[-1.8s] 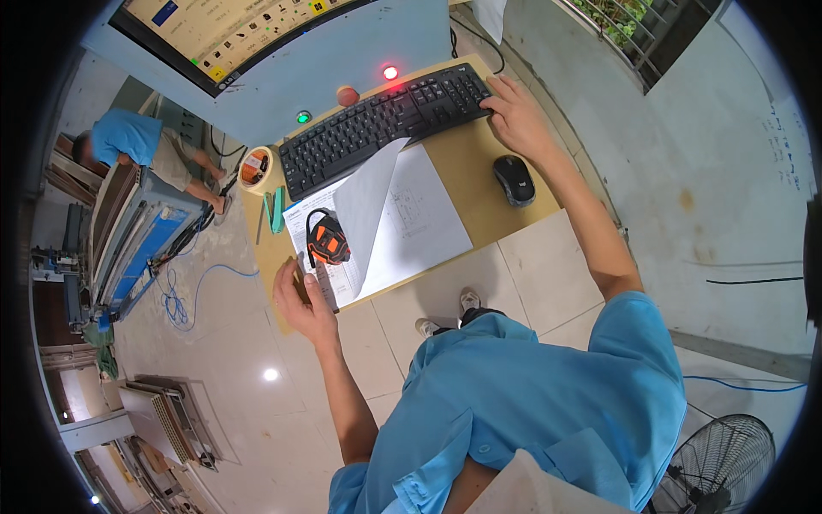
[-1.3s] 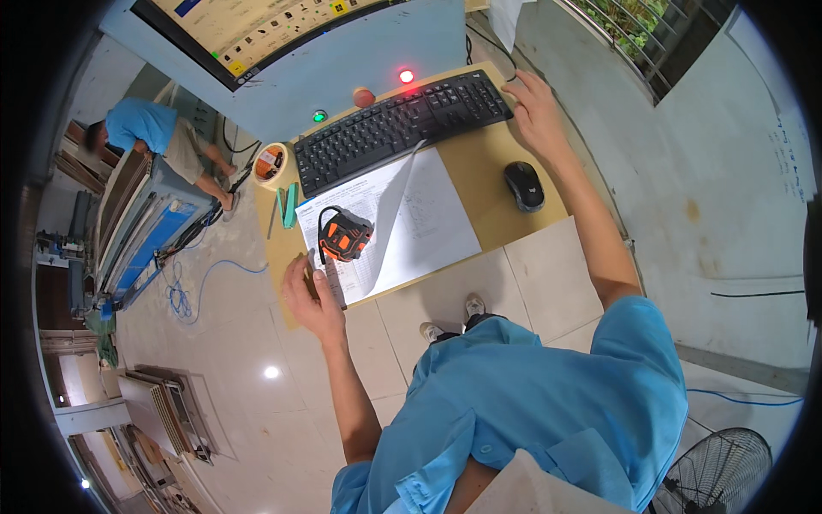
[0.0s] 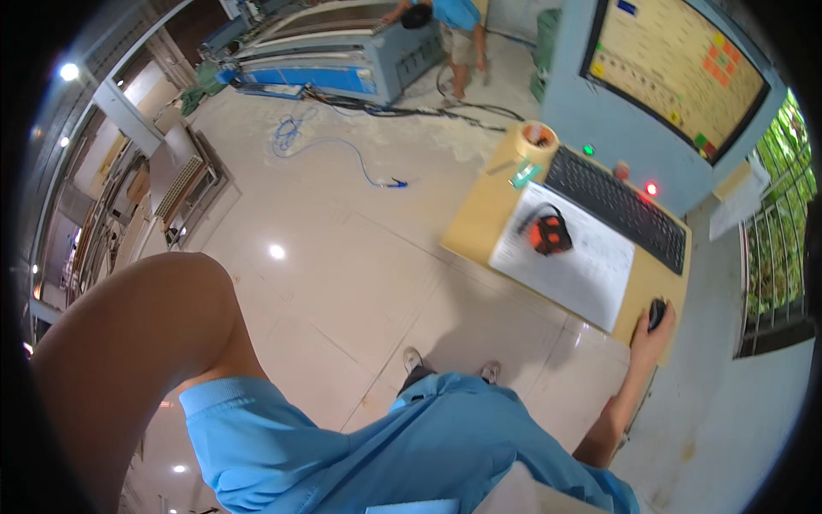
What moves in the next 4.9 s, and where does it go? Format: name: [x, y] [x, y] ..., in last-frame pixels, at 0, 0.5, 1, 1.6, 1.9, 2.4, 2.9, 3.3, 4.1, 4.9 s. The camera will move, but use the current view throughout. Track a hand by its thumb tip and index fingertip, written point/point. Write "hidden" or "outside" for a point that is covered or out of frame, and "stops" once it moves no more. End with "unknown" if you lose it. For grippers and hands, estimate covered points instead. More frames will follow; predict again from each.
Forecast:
right hand: [648, 314]/[670, 302] [663, 310]/[681, 301] [661, 309]/[678, 298] [659, 310]/[677, 300] [659, 310]/[677, 302] [690, 343]/[700, 342] [468, 351]/[475, 357] [473, 193]/[471, 200] [428, 156]/[427, 160] [386, 113]/[394, 118]

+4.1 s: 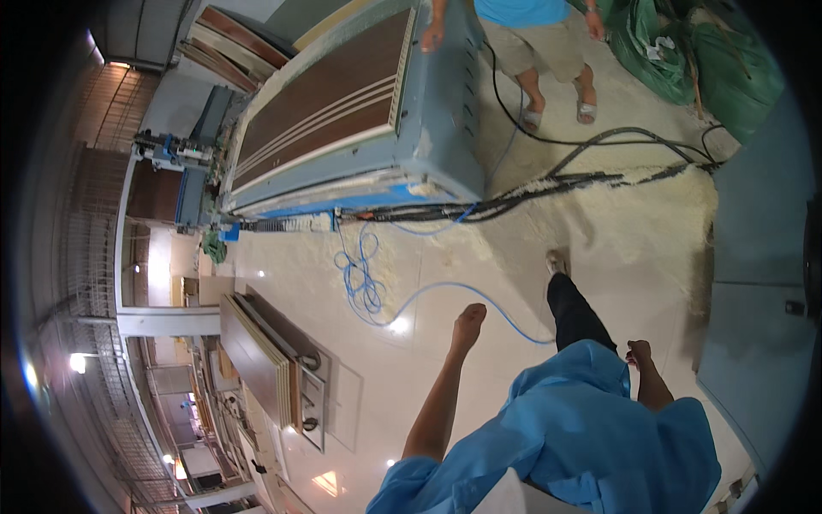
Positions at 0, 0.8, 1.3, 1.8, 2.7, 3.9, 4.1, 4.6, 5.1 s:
left hand: [484, 311]/[484, 308] [376, 89]/[369, 86] [386, 71]/[383, 69] [386, 72]/[384, 71] [384, 74]/[380, 71] [395, 86]/[382, 71] stops
right hand: [628, 340]/[629, 347] [525, 275]/[537, 272] [501, 289]/[514, 286] stops

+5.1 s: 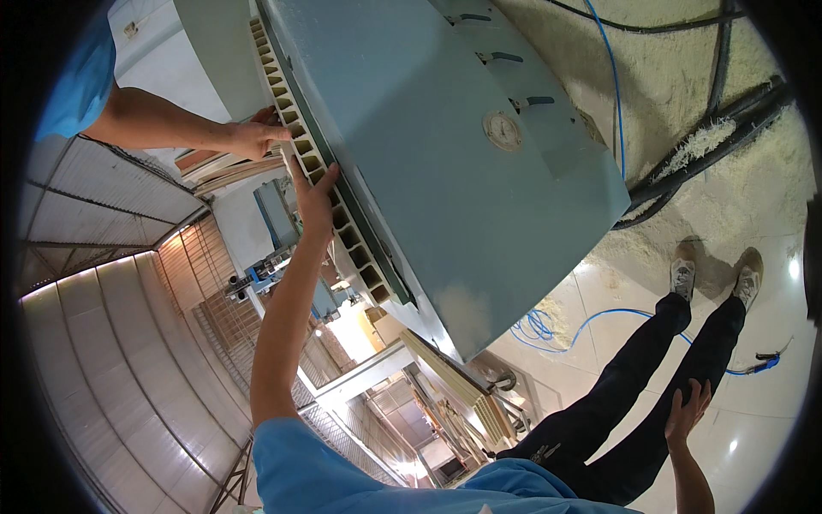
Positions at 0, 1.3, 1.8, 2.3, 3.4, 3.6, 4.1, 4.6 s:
left hand: [334, 168]/[304, 156] [347, 165]/[311, 143] [333, 152]/[299, 145] [313, 161]/[300, 147] [338, 229]/[333, 204] [394, 313]/[385, 300] [580, 395]/[585, 391] [511, 367]/[524, 357]
right hand: [680, 393]/[695, 381] [692, 393]/[705, 383] [699, 389]/[708, 381] [701, 388]/[710, 382] [672, 407]/[676, 402] [699, 424]/[703, 418] [709, 422]/[714, 415] [691, 402]/[699, 392]

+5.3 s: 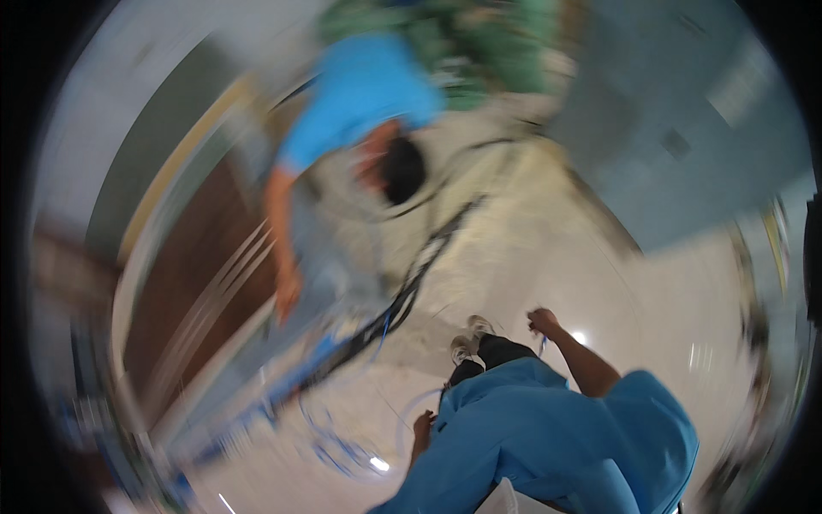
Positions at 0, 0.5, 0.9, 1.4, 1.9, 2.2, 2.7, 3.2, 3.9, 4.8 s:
left hand: [435, 407]/[436, 409] [421, 327]/[419, 329] [547, 372]/[540, 367] [595, 338]/[590, 342] [688, 290]/[685, 290] [670, 342]/[668, 344] [663, 384]/[656, 391] [648, 415]/[642, 416] [624, 446]/[619, 445] [632, 387]/[627, 377]
right hand: [526, 316]/[529, 322] [575, 407]/[571, 410] [660, 373]/[655, 376] [764, 282]/[760, 277] [781, 259]/[778, 256] [762, 275]/[758, 276] [745, 289]/[741, 284] [675, 390]/[668, 385] [587, 416]/[591, 414] [538, 338]/[541, 338]

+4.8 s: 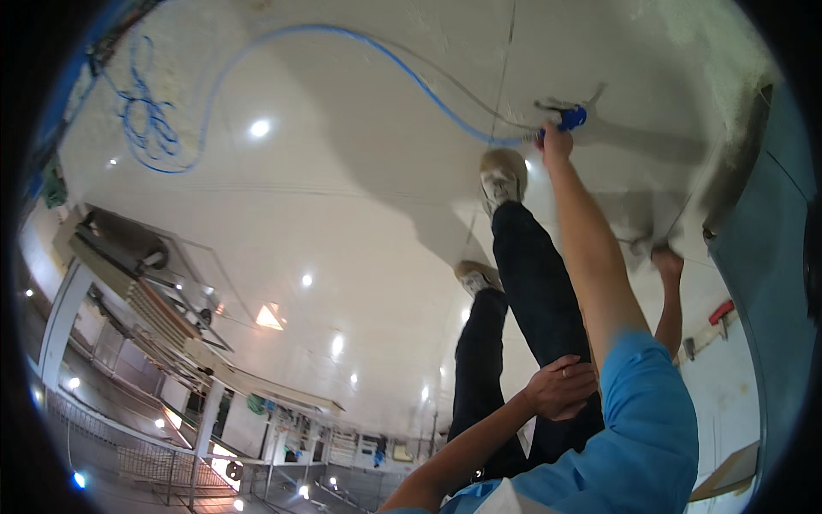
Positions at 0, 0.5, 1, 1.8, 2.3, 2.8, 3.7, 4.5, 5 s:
left hand: [580, 403]/[596, 385] [551, 365]/[543, 335] [141, 224]/[165, 215] unknown

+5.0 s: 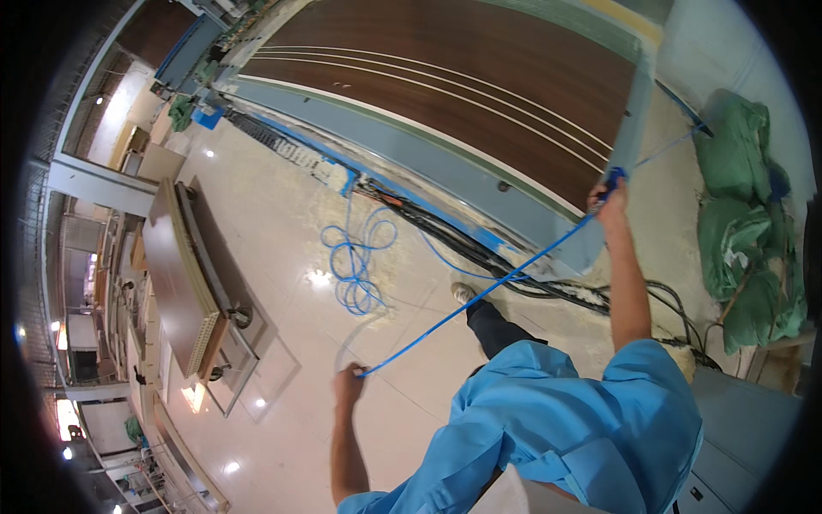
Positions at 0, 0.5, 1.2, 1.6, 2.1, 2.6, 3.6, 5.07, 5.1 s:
blue air blow gun with hose: [614, 181] [447, 100] [404, 52] [512, 26] [498, 2] outside [461, 7] outside outside
left hand: [367, 369]/[361, 369] [241, 202]/[244, 209] [307, 89]/[309, 88] [367, 60]/[371, 48] [365, 62]/[369, 52] [363, 63]/[366, 53] [368, 61]/[369, 50] [291, 61]/[286, 56] [292, 61]/[288, 56]
right hand: [623, 177]/[604, 183] [448, 100]/[450, 114] [404, 50]/[403, 61] [508, 23]/[510, 34] [499, 1]/[498, 7] outside [462, 5]/[460, 13] [371, 3]/[374, 10] outside/[386, 7]

